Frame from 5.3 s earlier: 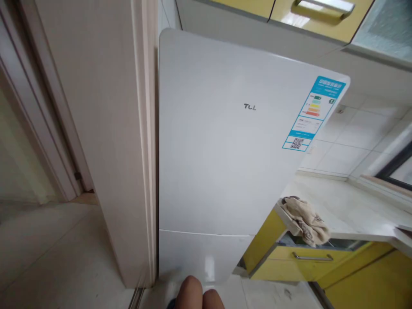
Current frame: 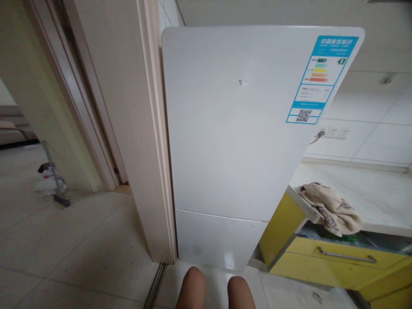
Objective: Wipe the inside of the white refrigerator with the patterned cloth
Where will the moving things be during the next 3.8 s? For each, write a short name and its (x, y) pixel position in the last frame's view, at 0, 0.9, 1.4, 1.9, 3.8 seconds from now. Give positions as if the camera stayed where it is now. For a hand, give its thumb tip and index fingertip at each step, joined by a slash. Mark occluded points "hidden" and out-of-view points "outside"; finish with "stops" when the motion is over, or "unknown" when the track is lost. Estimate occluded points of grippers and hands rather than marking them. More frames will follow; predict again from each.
white upper refrigerator door: (238, 127) (238, 127) (245, 132) stops

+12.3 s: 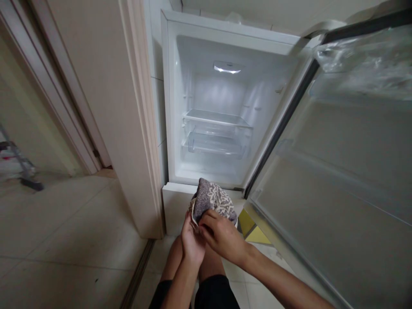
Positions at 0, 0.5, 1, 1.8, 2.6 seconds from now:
gray and cream patterned cloth: (213, 204) (194, 201) (193, 192) (191, 195) (187, 199)
left hand: (192, 212)/(196, 208) (190, 205)/(181, 201) unknown
right hand: (201, 229)/(197, 233) (212, 216)/(207, 205) (202, 236)/(202, 203) (215, 219)/(210, 217) (201, 235)/(201, 244)

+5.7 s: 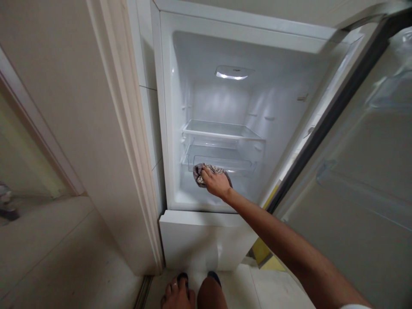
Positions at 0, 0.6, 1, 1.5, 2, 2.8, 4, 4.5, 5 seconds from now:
gray and cream patterned cloth: (210, 176) (232, 177) (247, 186) (234, 181) (210, 168) (200, 177) (245, 180) (246, 162) (231, 175)
right hand: (207, 180)/(201, 172) (231, 180)/(229, 171) (245, 186)/(244, 179) (234, 180)/(235, 164) (205, 169)/(206, 155) (189, 186)/(183, 181) (258, 170)/(257, 166) (258, 145)/(259, 141) (236, 173)/(235, 159)

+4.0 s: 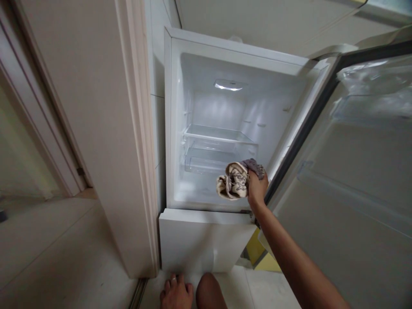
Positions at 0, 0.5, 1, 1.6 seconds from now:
gray and cream patterned cloth: (239, 179) (240, 163) (227, 175) (230, 174)
right hand: (250, 170)/(250, 167) (250, 148)/(252, 145) (232, 174)/(231, 161) (235, 174)/(235, 161)

